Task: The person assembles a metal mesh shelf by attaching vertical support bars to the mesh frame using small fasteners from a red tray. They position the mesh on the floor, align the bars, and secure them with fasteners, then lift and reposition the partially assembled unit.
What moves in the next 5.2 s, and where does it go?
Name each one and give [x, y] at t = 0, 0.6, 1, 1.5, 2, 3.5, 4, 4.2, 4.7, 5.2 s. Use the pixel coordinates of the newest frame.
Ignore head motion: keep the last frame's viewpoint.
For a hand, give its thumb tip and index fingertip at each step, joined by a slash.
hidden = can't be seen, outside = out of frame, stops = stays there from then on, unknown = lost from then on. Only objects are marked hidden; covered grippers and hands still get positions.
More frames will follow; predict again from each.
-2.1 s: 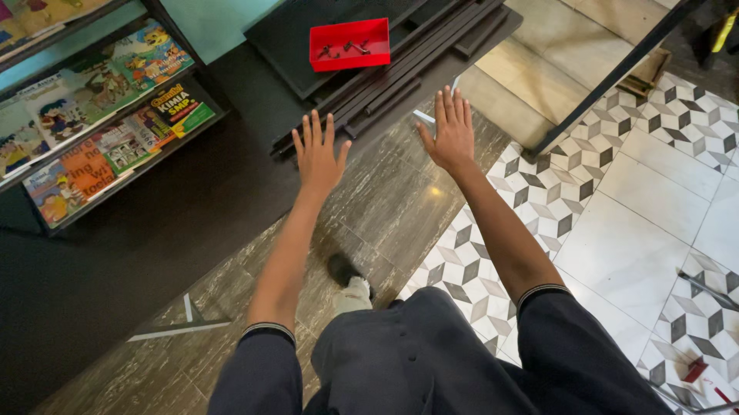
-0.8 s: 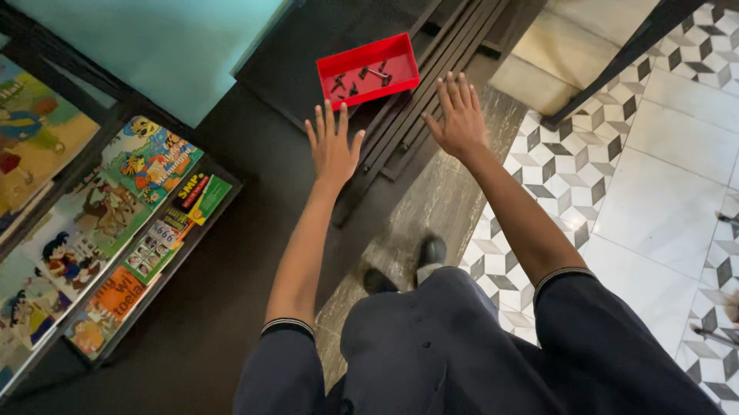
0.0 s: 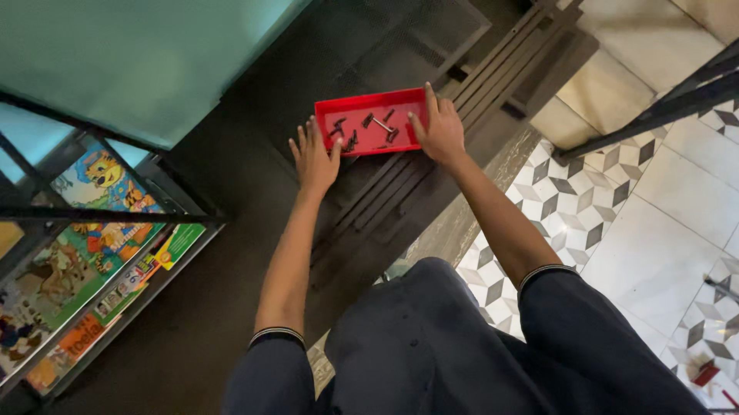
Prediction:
red plastic tray: [372, 122] [384, 140] [375, 151] [364, 164] [363, 163] [287, 127] [287, 136] [290, 139] [301, 143] [331, 104]
black metal mesh shelf panel: [375, 63] [375, 63] [418, 72] [406, 73] [403, 70] [452, 55] [444, 60] [450, 61] [465, 80] [484, 105]
left hand: [339, 140]/[311, 117] [338, 169]/[326, 150] [337, 188]/[323, 170] [328, 193]/[313, 175] [324, 192]/[314, 176] [236, 170]/[226, 161] [243, 178]/[233, 170] [246, 178]/[236, 171] [260, 169]/[230, 168] [385, 115]/[362, 97]
right hand: [411, 116]/[431, 83] [449, 111]/[455, 100] [458, 101]/[465, 94] [443, 113]/[444, 108] [436, 107]/[443, 97] [497, 97]/[496, 83] [499, 119]/[494, 107] [504, 121]/[499, 110] [514, 140]/[507, 128] [531, 163]/[529, 152]

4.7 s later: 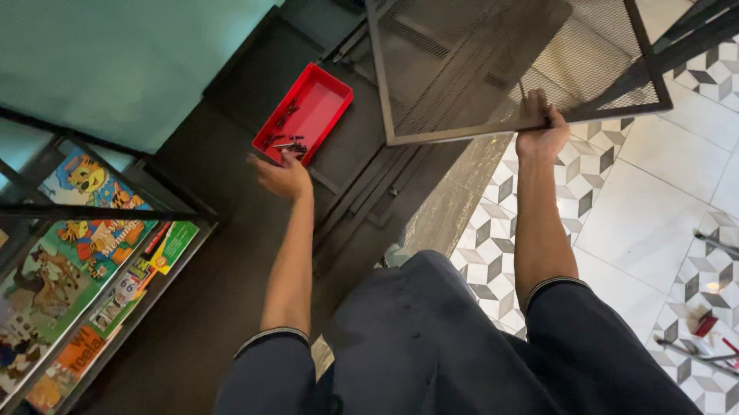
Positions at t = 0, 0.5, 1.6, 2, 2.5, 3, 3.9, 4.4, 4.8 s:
red plastic tray: [304, 115] [342, 75] stops
black metal mesh shelf panel: [510, 44] [531, 74] [616, 199] [604, 232] [588, 229] [579, 213] [534, 227] [527, 225] [522, 224]
left hand: [281, 152]/[249, 154] [426, 86]/[397, 66] [538, 149]/[536, 134] [554, 176]/[548, 168] [545, 183]/[527, 176] [536, 176]/[522, 173] [497, 203]/[489, 200] [487, 203]/[480, 201] [485, 207]/[476, 202]
right hand: [554, 108]/[547, 95] [570, 132]/[568, 120] [705, 325]/[700, 326] [664, 343]/[666, 345] [637, 314]/[635, 315] [624, 285]/[623, 287] [567, 282]/[569, 281] [559, 279]/[563, 277] [550, 280]/[557, 279]

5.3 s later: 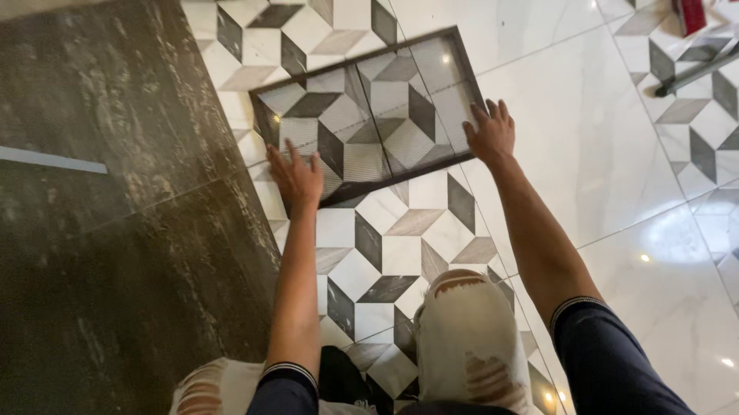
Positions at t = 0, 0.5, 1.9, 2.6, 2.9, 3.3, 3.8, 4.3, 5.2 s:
left hand: [316, 153]/[286, 140] [354, 213]/[320, 180] outside outside outside outside unknown
right hand: [463, 127]/[473, 105] [448, 162]/[459, 122] outside outside outside outside outside outside unknown

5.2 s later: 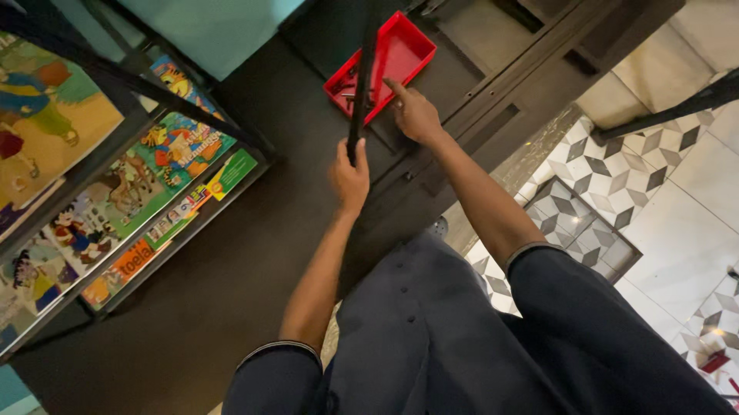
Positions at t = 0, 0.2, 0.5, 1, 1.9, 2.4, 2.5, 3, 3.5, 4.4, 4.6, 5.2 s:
red plastic tray: [381, 68] [379, 72] [384, 81] [456, 92] [681, 242] outside outside outside outside outside [721, 301] [697, 295]
long black metal support bar: [354, 133] [345, 141] [348, 147] [392, 147] [557, 210] [628, 235] [647, 229] [673, 208] [686, 229] [669, 258] [648, 259] [628, 255]
left hand: [362, 143]/[355, 141] [351, 151]/[341, 148] [354, 160]/[344, 156] [398, 153]/[387, 147] [550, 221]/[539, 209] [620, 241]/[608, 231] [638, 237]/[625, 226] [662, 216]/[650, 210] [677, 235]/[664, 229] [664, 263]/[652, 258] [644, 265]/[634, 259] [625, 262]/[614, 257]
right hand: [396, 106]/[389, 82] [379, 113]/[381, 101] [384, 119]/[388, 110] [445, 134]/[450, 124] [609, 256]/[622, 253] [671, 319]/[678, 320] [678, 322]/[685, 325] [682, 307]/[687, 310] [695, 319]/[699, 322] [673, 313]/[675, 316] [653, 306]/[655, 308] [637, 302]/[639, 303]

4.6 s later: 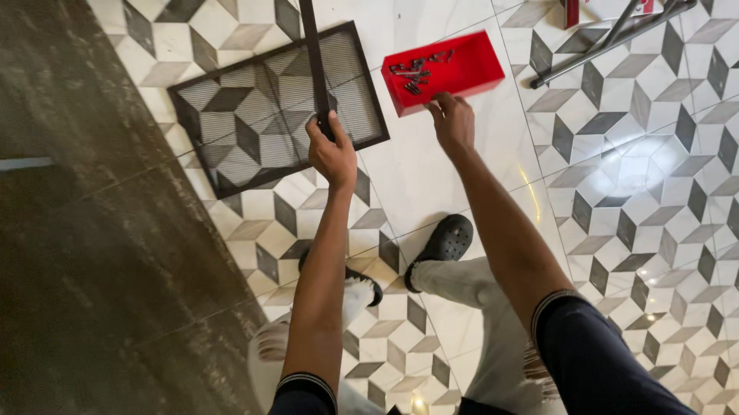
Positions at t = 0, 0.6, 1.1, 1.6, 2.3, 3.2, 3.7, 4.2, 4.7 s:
red plastic tray: [443, 73] [419, 84] [415, 90] [431, 111] stops
long black metal support bar: [322, 106] [315, 108] [315, 106] [317, 108] [343, 106] [346, 104] [328, 53] [328, 39] [301, 18]
left hand: [332, 115]/[320, 116] [327, 119]/[317, 120] [325, 119]/[316, 120] [322, 123]/[319, 124] [341, 128]/[341, 119] [335, 125]/[350, 119] [308, 77]/[333, 63] [309, 79]/[333, 67] [308, 42]/[323, 49]
right hand: [428, 103]/[434, 98] [419, 102]/[424, 96] [417, 110]/[420, 104] [403, 95]/[395, 81] [420, 119]/[419, 109] [410, 94]/[409, 85] outside outside outside

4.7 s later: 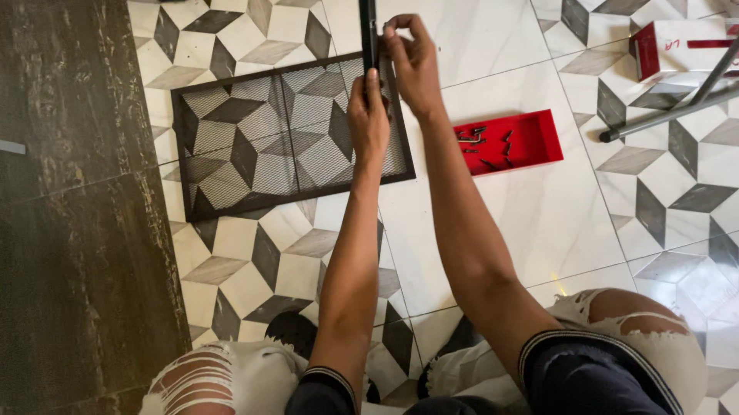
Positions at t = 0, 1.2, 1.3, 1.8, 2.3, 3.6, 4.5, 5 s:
long black metal support bar: [371, 55] outside outside outside outside outside outside outside
small dark screw: [385, 29] [411, 11] [408, 7] [402, 15] [402, 20] outside outside outside
left hand: [372, 74]/[384, 88] [394, 48]/[389, 42] [397, 44]/[395, 42] [383, 37]/[380, 22] [386, 40]/[372, 5] outside [394, 1]/[390, 4] [393, 6]/[391, 13]
right hand: [392, 25]/[390, 25] [419, 15]/[412, 5] [415, 14]/[408, 5] [411, 20]/[408, 6] [409, 17]/[410, 9] outside outside outside

